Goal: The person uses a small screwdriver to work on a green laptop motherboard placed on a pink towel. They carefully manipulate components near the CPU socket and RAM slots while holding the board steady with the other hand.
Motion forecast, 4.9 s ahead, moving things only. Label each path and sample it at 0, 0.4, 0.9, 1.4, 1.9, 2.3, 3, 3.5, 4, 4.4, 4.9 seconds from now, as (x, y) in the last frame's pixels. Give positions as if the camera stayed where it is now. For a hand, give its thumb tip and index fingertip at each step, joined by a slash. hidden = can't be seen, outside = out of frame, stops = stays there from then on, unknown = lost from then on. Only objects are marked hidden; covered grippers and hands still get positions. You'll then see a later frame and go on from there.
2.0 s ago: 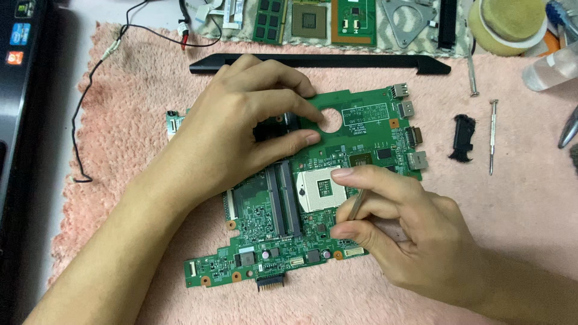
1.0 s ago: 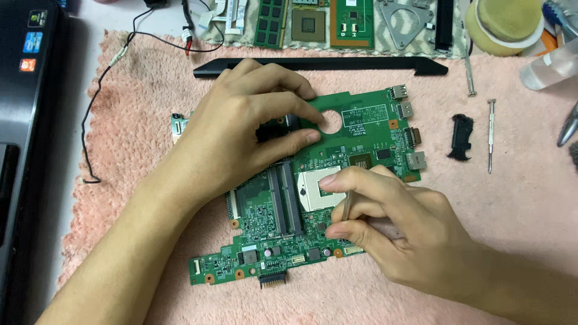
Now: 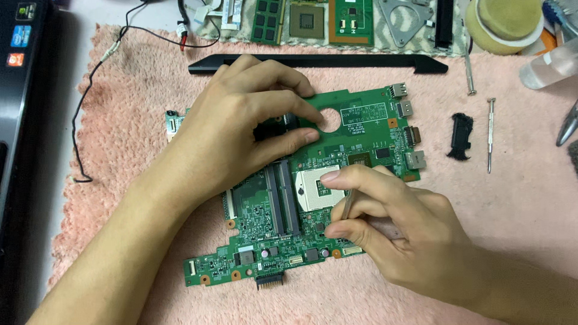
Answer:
small silver precision screwdriver: (348, 207) (344, 210) (354, 204) (348, 213) (347, 211) (347, 210) (346, 209) (345, 210) (355, 209) (355, 213) (363, 222)
right hand: (335, 225)/(333, 177) (329, 229)/(329, 184) (335, 232)/(341, 172) (335, 229)/(335, 186) (334, 229)/(331, 185) (334, 230)/(331, 185) (329, 229)/(330, 183) (329, 231)/(331, 185) (340, 227)/(343, 180) (337, 232)/(343, 185) (338, 238)/(353, 194)

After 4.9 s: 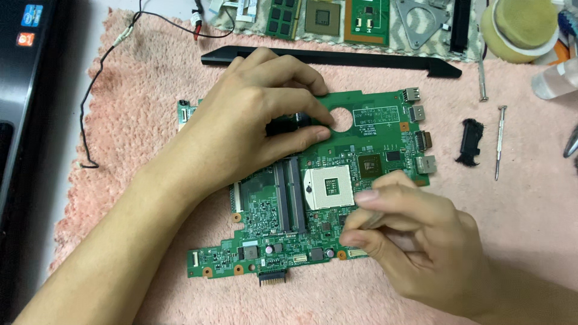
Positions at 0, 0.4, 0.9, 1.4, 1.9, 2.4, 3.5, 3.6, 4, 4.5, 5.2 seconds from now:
small silver precision screwdriver: (371, 223) (374, 236) (370, 234) (360, 224) (381, 202) (374, 197) (372, 196) (370, 197) (370, 197) (363, 198) (411, 240)
right hand: (345, 238)/(364, 194) (353, 249)/(365, 220) (350, 247)/(358, 216) (345, 243)/(348, 195) (352, 230)/(374, 174) (346, 224)/(361, 164) (346, 227)/(360, 169) (344, 228)/(356, 170) (345, 228)/(356, 169) (337, 233)/(347, 174) (369, 246)/(383, 240)

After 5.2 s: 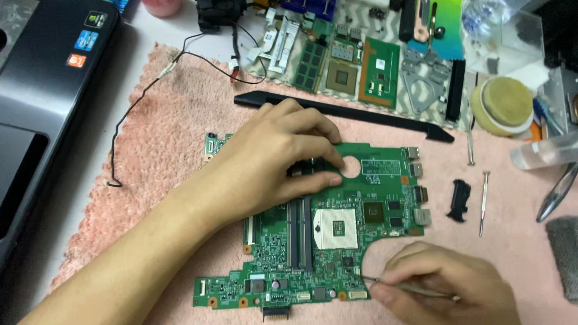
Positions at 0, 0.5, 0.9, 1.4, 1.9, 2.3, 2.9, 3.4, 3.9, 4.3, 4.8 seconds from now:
small silver precision screwdriver: (408, 288) (436, 270) (400, 297) (390, 317) (387, 312) (392, 316) (388, 316) (390, 316) (404, 304) (398, 304) (398, 303)
right hand: (369, 290)/(383, 285) (405, 296)/(390, 253) (376, 305)/(407, 303) (358, 294)/outside (353, 297)/(415, 324) (354, 297)/(412, 323) (349, 300)/(401, 324) (352, 303)/(407, 324) (367, 288)/(418, 311) (360, 291)/(410, 310) (361, 290)/(414, 309)

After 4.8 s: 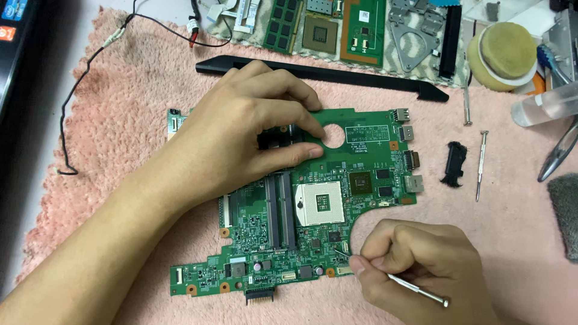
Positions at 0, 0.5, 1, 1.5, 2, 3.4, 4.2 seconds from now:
small silver precision screwdriver: (390, 276) (389, 276) (389, 271) (386, 269) (398, 267) (391, 212) (363, 201)
right hand: (352, 265)/(407, 281) (351, 265)/(405, 285) (353, 260)/(403, 279) (350, 257)/(400, 279) (361, 254)/(412, 276) (358, 219)/(373, 218) (353, 222)/(350, 203)

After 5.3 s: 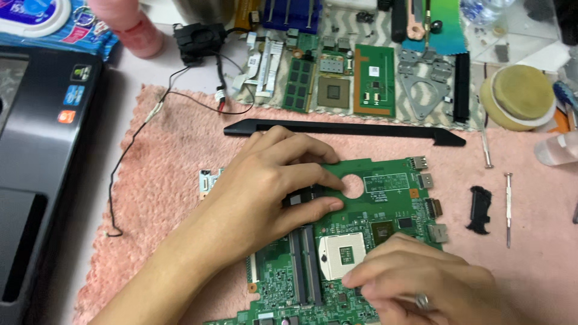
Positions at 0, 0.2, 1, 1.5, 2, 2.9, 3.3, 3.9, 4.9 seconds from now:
right hand: (372, 297)/(362, 288) (373, 297)/(364, 288) (375, 292)/(371, 290) (372, 296)/(374, 293) (370, 295)/(373, 289) (367, 295)/(373, 290) (368, 296)/(373, 288) (374, 299)/(375, 292) (373, 299)/(370, 293)

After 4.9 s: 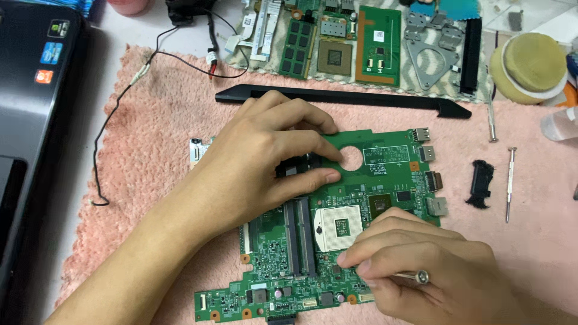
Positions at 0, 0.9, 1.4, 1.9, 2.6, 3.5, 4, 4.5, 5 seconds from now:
small silver precision screwdriver: (391, 274) (398, 273) (396, 272) (392, 274) (396, 274) (415, 242) (388, 241) (384, 246) (391, 248)
left hand: (338, 181)/(340, 160) (338, 181)/(338, 161) (338, 182)/(339, 160) (337, 182)/(342, 161) (338, 184)/(340, 161) (324, 172)/(324, 143) (326, 172)/(327, 146) (325, 171)/(329, 149) (332, 170)/(342, 150)
right hand: (368, 270)/(365, 263) (373, 268)/(370, 262) (372, 268)/(371, 263) (372, 279)/(370, 262) (368, 274)/(370, 262) (376, 255)/(385, 243) (358, 252)/(357, 241) (357, 257)/(357, 248) (359, 265)/(358, 255)

